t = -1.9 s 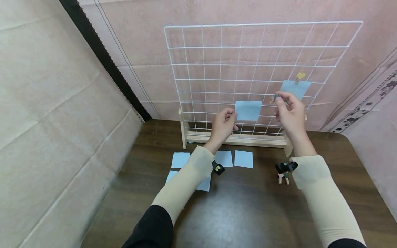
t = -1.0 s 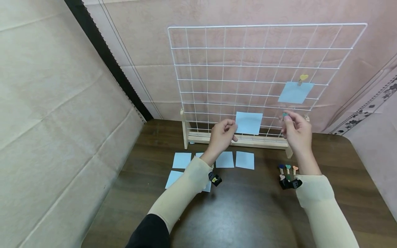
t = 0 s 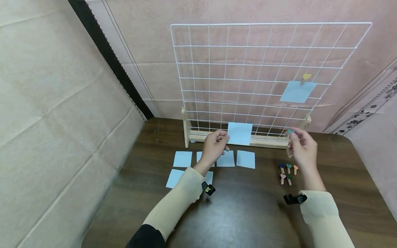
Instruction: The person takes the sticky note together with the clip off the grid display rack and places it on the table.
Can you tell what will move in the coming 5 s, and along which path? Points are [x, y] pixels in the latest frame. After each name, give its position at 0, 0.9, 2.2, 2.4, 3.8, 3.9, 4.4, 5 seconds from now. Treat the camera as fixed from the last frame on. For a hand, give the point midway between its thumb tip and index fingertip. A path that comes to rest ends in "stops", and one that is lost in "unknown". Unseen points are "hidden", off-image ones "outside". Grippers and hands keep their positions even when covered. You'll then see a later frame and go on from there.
light blue sticky note: [239, 134] [235, 146] [227, 162] [227, 164] [227, 178] stops
teal heart wooden clip: [290, 134] [296, 153] [295, 168] [296, 170] [295, 178] stops
left hand: [228, 135] [224, 147] [218, 163] [218, 164] [218, 175] [219, 177] stops
right hand: [289, 130] [295, 149] [296, 165] [296, 167] [295, 176] stops

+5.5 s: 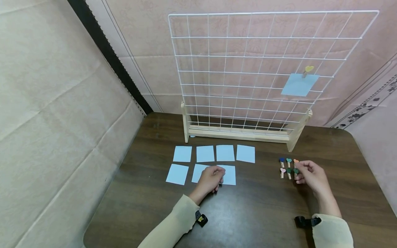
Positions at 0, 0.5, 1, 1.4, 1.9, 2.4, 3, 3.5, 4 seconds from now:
left hand: [224, 171] [228, 164] [230, 152] [234, 144] [240, 136] [250, 127] [257, 120] [267, 114] [271, 104]
right hand: [294, 165] [295, 156] [298, 144] [302, 135] [306, 122] [309, 109] [314, 94] [322, 82] [320, 72]

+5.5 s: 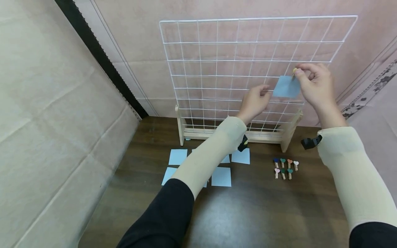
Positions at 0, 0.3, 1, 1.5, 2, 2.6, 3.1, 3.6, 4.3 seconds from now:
light blue sticky note: [287, 87] [287, 87] [288, 87] [288, 90] [280, 94] [275, 101] [266, 105] [261, 112] [256, 123]
yellow heart wooden clip: [295, 74] [294, 74] [295, 75] [300, 74] [306, 78] [306, 90] [306, 100] [305, 111] [302, 121]
left hand: [269, 90] [271, 90] [276, 90] [272, 91] [265, 95] [261, 102] [253, 106] [249, 114] [243, 124]
right hand: [295, 68] [295, 67] [295, 70] [300, 68] [307, 74] [306, 86] [306, 97] [305, 108] [302, 119]

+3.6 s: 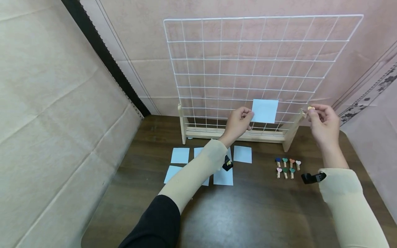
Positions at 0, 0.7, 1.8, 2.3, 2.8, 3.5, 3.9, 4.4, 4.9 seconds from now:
light blue sticky note: [264, 111] [258, 122] [254, 138] [248, 146] [246, 153] [249, 165] [248, 172] [248, 178] [247, 178]
yellow heart wooden clip: [308, 111] [305, 121] [306, 144] [302, 154] [304, 163] [302, 171] [300, 174] stops
left hand: [252, 113] [246, 123] [243, 138] [238, 146] [236, 153] [239, 164] [238, 168] [240, 175] [240, 178]
right hand: [309, 108] [305, 118] [307, 141] [300, 152] [301, 160] [301, 168] [299, 170] [299, 173] [299, 174]

